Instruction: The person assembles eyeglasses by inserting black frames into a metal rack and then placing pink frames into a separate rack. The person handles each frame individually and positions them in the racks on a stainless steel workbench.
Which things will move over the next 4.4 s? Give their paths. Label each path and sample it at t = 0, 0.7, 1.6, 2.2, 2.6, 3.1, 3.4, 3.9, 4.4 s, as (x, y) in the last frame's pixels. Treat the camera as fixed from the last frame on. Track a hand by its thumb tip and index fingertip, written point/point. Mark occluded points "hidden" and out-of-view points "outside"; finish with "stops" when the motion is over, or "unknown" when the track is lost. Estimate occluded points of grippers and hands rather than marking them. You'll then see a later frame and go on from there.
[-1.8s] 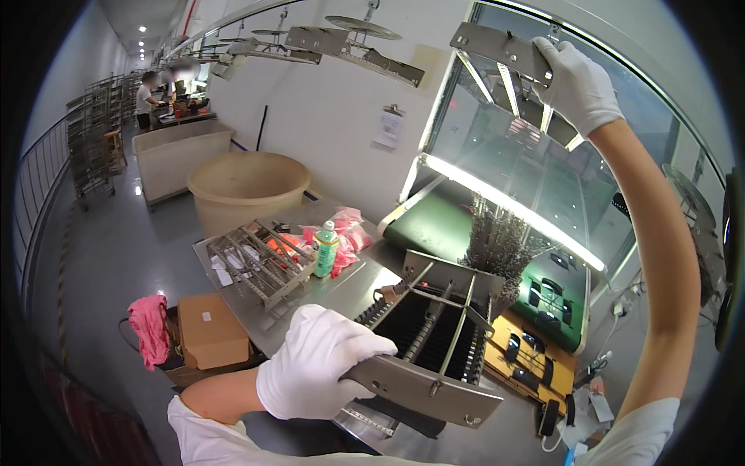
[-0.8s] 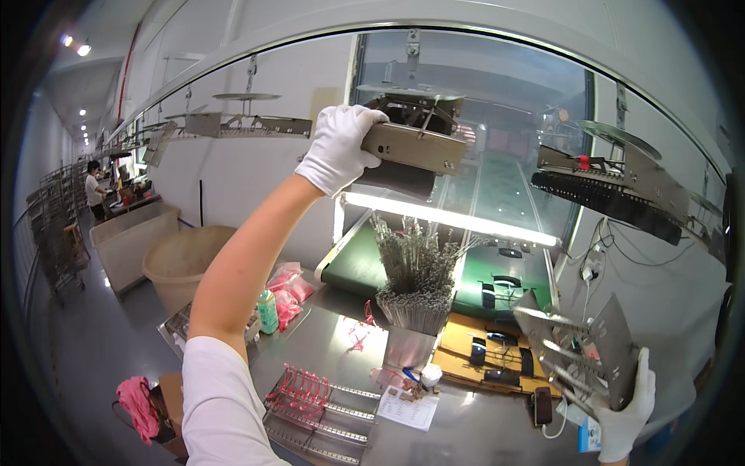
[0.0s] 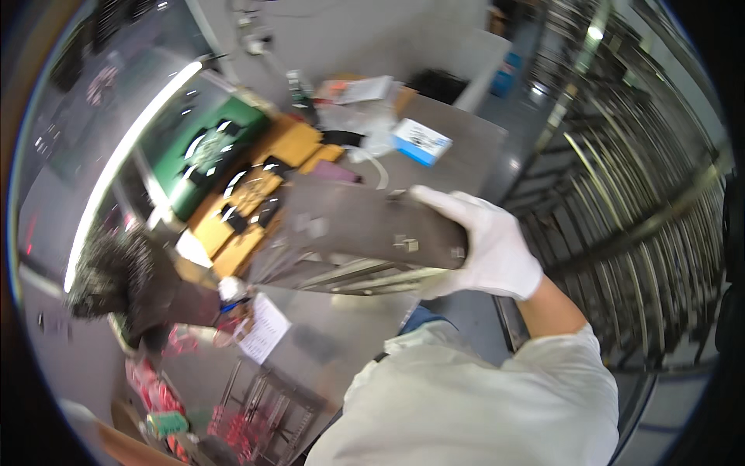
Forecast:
slotted metal rack: (355, 239) (421, 221) (544, 189) (622, 242) (701, 283) (512, 280) (341, 242) (384, 279) (373, 276)
pink eyeglass frame: (180, 339) (180, 339) (180, 339) (180, 339) (180, 339) (180, 339) (180, 339) (185, 346) (162, 366)
left hand: (74, 302)/(32, 279) (379, 301)/(386, 232) (438, 299)/(439, 294) (434, 299)/(435, 297) (435, 295)/(436, 292) (422, 296)/(426, 289) (276, 313)/(267, 303) (177, 335)/(180, 338) (173, 378)/(166, 374)
right hand: (422, 294)/(415, 190) (562, 243)/(532, 169) (541, 222)/(557, 196) (599, 228)/(609, 225) (711, 293)/(706, 273) (510, 258)/(516, 303) (391, 273)/(402, 273) (414, 312)/(421, 305) (412, 305)/(417, 298)

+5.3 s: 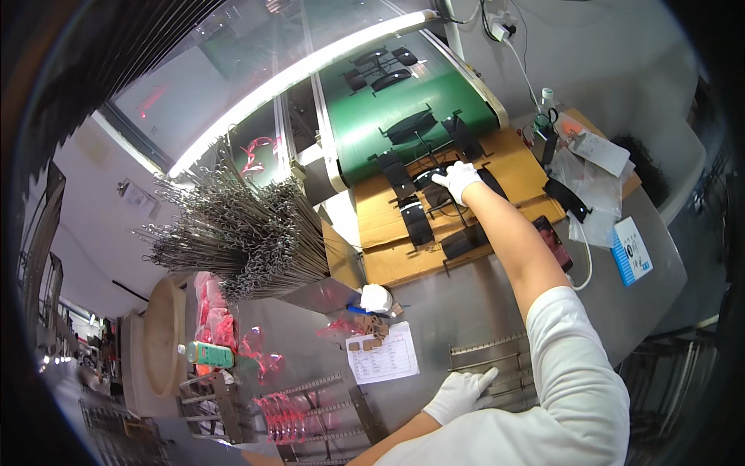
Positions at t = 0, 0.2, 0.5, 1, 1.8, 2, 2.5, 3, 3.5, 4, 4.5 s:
slotted metal rack: (501, 373) (502, 372) (513, 375) (512, 391) stops
black cross-and-ring plastic sprue: (427, 153) (430, 161) (440, 169) (379, 396) (322, 431) (321, 431) (353, 447) (310, 433) (330, 437) outside (352, 462)
black cross-and-ring plastic sprue: (448, 213) (452, 221) (458, 252) stops
black visor lens: (435, 177) (434, 188) (440, 221) (457, 405) (471, 380) (456, 390) (452, 396) (446, 402) stops
black visor lens: (462, 136) (466, 148) (483, 146) (391, 347) (337, 425) (336, 428) (402, 421) (484, 382) (459, 385) (456, 392) (453, 399)
black visor lens: (410, 126) (414, 134) (414, 127) (290, 359) (236, 390) (236, 396) (282, 391) (273, 369) (289, 369) (411, 398) (485, 376)
black visor lens: (396, 175) (394, 184) (399, 200) (359, 445) outside outside outside (240, 447) (254, 456) (304, 433) (272, 426)
black visor lens: (463, 241) (471, 256) (480, 293) stops
black visor lens: (490, 185) (496, 208) (504, 244) (497, 237) stops
black visor lens: (417, 224) (415, 236) (419, 276) stops
left hand: (488, 398)/(494, 371) (478, 395)/(489, 373) (475, 392)/(487, 377) (377, 377)/(357, 321) (328, 450)/(291, 376) (327, 456)/(291, 380) (354, 459)/(337, 380) (275, 447)/(302, 391) (294, 445)/(318, 388) (313, 455)/(402, 432) (291, 442)/(372, 430)
right hand: (457, 193)/(438, 181) (455, 203)/(442, 192) (474, 215)/(459, 207) (481, 388)/(454, 383) (473, 374)/(465, 365) (451, 392)/(453, 376) (421, 401)/(441, 346) (480, 371)/(470, 348) (447, 392)/(460, 361) (418, 424)/(422, 382) (484, 380)/(478, 366)

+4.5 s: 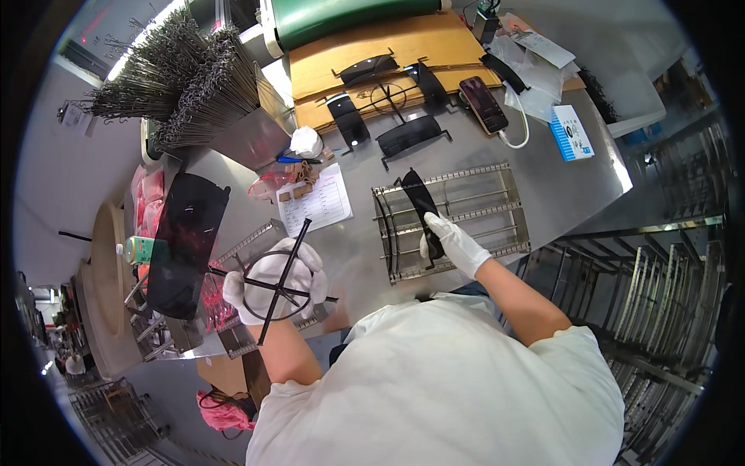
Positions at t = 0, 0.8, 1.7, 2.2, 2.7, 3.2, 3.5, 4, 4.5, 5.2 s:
black cross-and-ring plastic sprue: (279, 288) (313, 266) (305, 279) (217, 206) hidden hidden hidden hidden hidden hidden
black cross-and-ring plastic sprue: (388, 98) (388, 98) (388, 98) (388, 98) (388, 98) (388, 98) (388, 97) (382, 69) (320, 162) (242, 201)
black visor lens: (423, 212) (398, 232) stops
black visor lens: (186, 246) (238, 212) (288, 193) (482, 167) (417, 218) (409, 230) stops
black visor lens: (409, 136) (409, 136) (409, 136) (409, 136) (409, 136) (409, 136) (404, 138) (382, 124) (413, 177) (429, 206)
black visor lens: (428, 86) (428, 86) (428, 86) (428, 86) (428, 86) (428, 86) (432, 88) (424, 81) (327, 66) (275, 107)
black visor lens: (367, 70) (367, 70) (367, 70) (367, 70) (367, 70) (367, 70) (369, 69) (362, 32) (195, 175) (134, 162)
black visor lens: (348, 121) (348, 121) (348, 121) (348, 121) (348, 121) (348, 121) (348, 121) (322, 71) (318, 286) (204, 318)
left hand: (211, 277)/(302, 259) (261, 229)/(338, 243) (295, 239)/(341, 268) (176, 227)/(207, 192) (403, 77)/(397, 34) (402, 211)/(387, 172) (436, 244)/(419, 189) (423, 240)/(412, 189) (306, 129)/(300, 104) (259, 220)/(198, 146)
right hand: (422, 215)/(414, 210) (379, 225)/(388, 164) (375, 211)/(354, 156) (462, 193)/(457, 150) (412, 216)/(403, 229) (396, 204)/(415, 169) (406, 156)/(406, 124) (395, 147)/(386, 107) (428, 183)/(428, 132) (434, 210)/(423, 191)

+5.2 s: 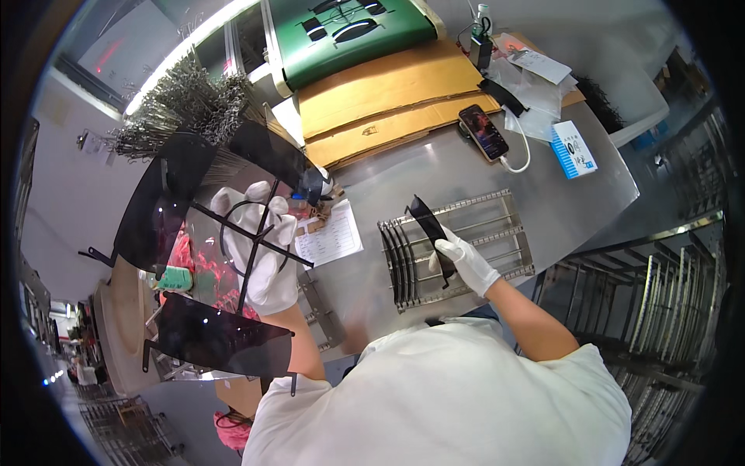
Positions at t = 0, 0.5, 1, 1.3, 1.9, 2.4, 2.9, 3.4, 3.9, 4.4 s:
black cross-and-ring plastic sprue: (257, 239) (267, 238) (283, 242) (273, 245) (268, 252) (280, 246) (333, 284) (265, 271) (280, 273) (290, 266)
black visor lens: (433, 236) (415, 255) (416, 254) (416, 254) (417, 253) (417, 251) (416, 255) stops
black visor lens: (279, 160) (287, 162) (310, 169) (301, 173) (293, 175) (305, 173) (394, 210) (442, 229) (429, 240) (423, 248)
black visor lens: (161, 200) (174, 197) (194, 190) (184, 197) (181, 207) (192, 202) (235, 196) (228, 176) (243, 178) (253, 170)
black visor lens: (223, 338) (234, 336) (238, 333) (229, 337) (231, 342) (239, 337) (237, 332) (182, 297) (193, 298) (198, 292)
left hand: (270, 256)/(217, 191) (287, 278)/(235, 189) (303, 264)/(256, 183) (280, 263)/(242, 193) (281, 267)/(239, 198) (263, 230)/(272, 187) (319, 267)/(329, 203) (217, 284)/(264, 215) (240, 285)/(283, 218) (249, 278)/(296, 213)
right hand: (436, 241)/(428, 223) (402, 270)/(427, 230) (388, 262)/(396, 210) (375, 248)/(385, 194) (413, 269)/(431, 225) (402, 291)/(424, 239) (375, 249)/(384, 194) (443, 236)/(434, 214) (420, 246)/(420, 247) (405, 260)/(432, 222)

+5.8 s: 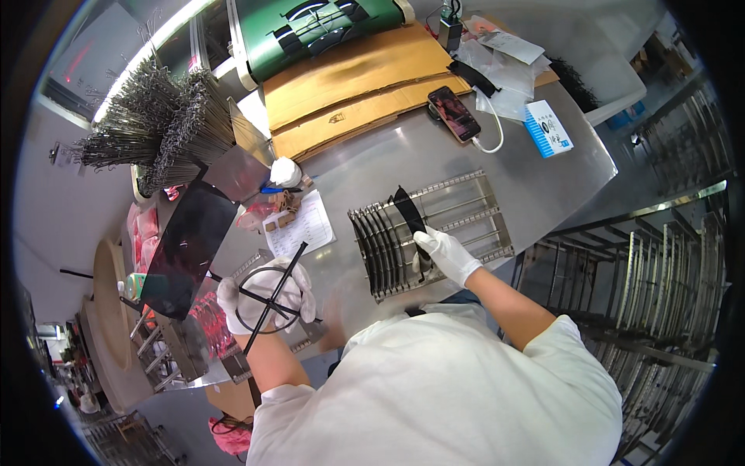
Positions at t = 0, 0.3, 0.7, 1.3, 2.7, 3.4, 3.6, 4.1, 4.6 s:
slotted metal rack: (432, 234) (432, 234) (432, 234) (432, 234) (432, 234) (416, 217) stops
black cross-and-ring plastic sprue: (270, 301) (274, 299) (286, 300) (325, 325) hidden hidden hidden hidden hidden
black cross-and-ring plastic sprue: (319, 24) (319, 24) (319, 24) (319, 24) (319, 24) (319, 24) (319, 24) (341, 26) outside
black visor lens: (189, 248) (192, 251) (206, 247) (323, 261) (403, 223) stops
black visor lens: (331, 42) (331, 42) (331, 42) (331, 42) (331, 42) (331, 42) (331, 42) (352, 59) (354, 78)
black visor lens: (352, 10) (352, 10) (352, 10) (352, 10) (352, 10) (352, 10) (352, 10) (368, 25) (386, 37)
black visor lens: (306, 9) (306, 9) (306, 9) (306, 9) (306, 9) (306, 9) (306, 9) (329, 5) outside
black visor lens: (287, 41) (287, 41) (287, 41) (287, 41) (287, 41) (287, 41) (287, 41) (300, 57) (291, 54)
left hand: (214, 290)/(290, 271) (216, 277)/(290, 266) (228, 271)/(308, 278) (342, 307)/(342, 280) (424, 252)/(402, 200) (418, 244)/(390, 190) (415, 241)/(390, 192) (411, 243)/(388, 197) (403, 248)/(383, 193)
right hand: (414, 233)/(409, 230) (399, 249)/(408, 226) (392, 253)/(406, 200) (361, 280)/(331, 232) (432, 229)/(440, 204) (418, 191)/(423, 181) (377, 137)/(379, 123) (330, 85)/(331, 57) (349, 139)/(344, 103)

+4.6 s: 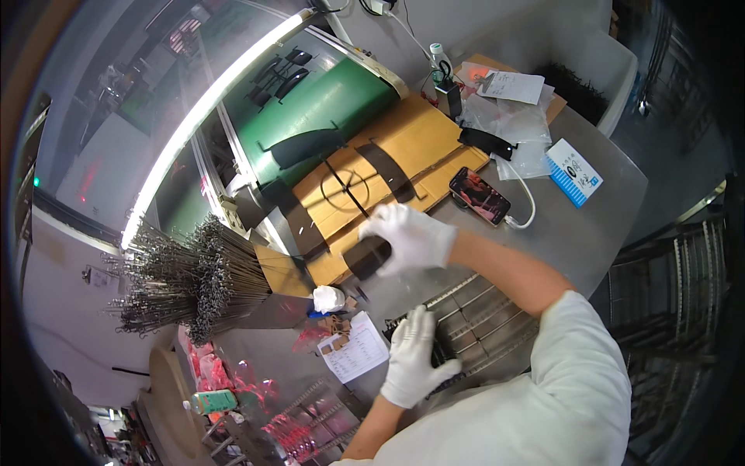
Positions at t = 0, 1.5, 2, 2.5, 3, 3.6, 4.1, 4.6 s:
black cross-and-ring plastic sprue: (346, 189) (300, 435) (320, 429) (327, 432) (374, 463) (332, 444) (355, 445) (394, 460)
black visor lens: (369, 254) (450, 331) (446, 332) hidden hidden (455, 345) (455, 345) hidden
black visor lens: (388, 170) (298, 384) (325, 372) (347, 368) (411, 394) (453, 315) (465, 359) hidden
black visor lens: (306, 147) (206, 437) (224, 427) (232, 422) (298, 432) (272, 401) (312, 406) (430, 447)
black visor lens: (293, 218) outside outside outside outside outside outside (317, 424)
left hand: (457, 360)/(427, 314) (317, 442)/(247, 386) (335, 424)/(275, 365) (332, 429)/(282, 363) (325, 430)/(361, 388) (308, 443)/(314, 378) (323, 422)/(353, 362) (328, 425)/(396, 393)
right hand: (380, 270)/(365, 233) (445, 327)/(444, 310) (428, 345)/(440, 292) (419, 357)/(416, 305) (410, 410)/(369, 364) (444, 323)/(448, 314) (435, 341)/(431, 292) (441, 372)/(411, 331)

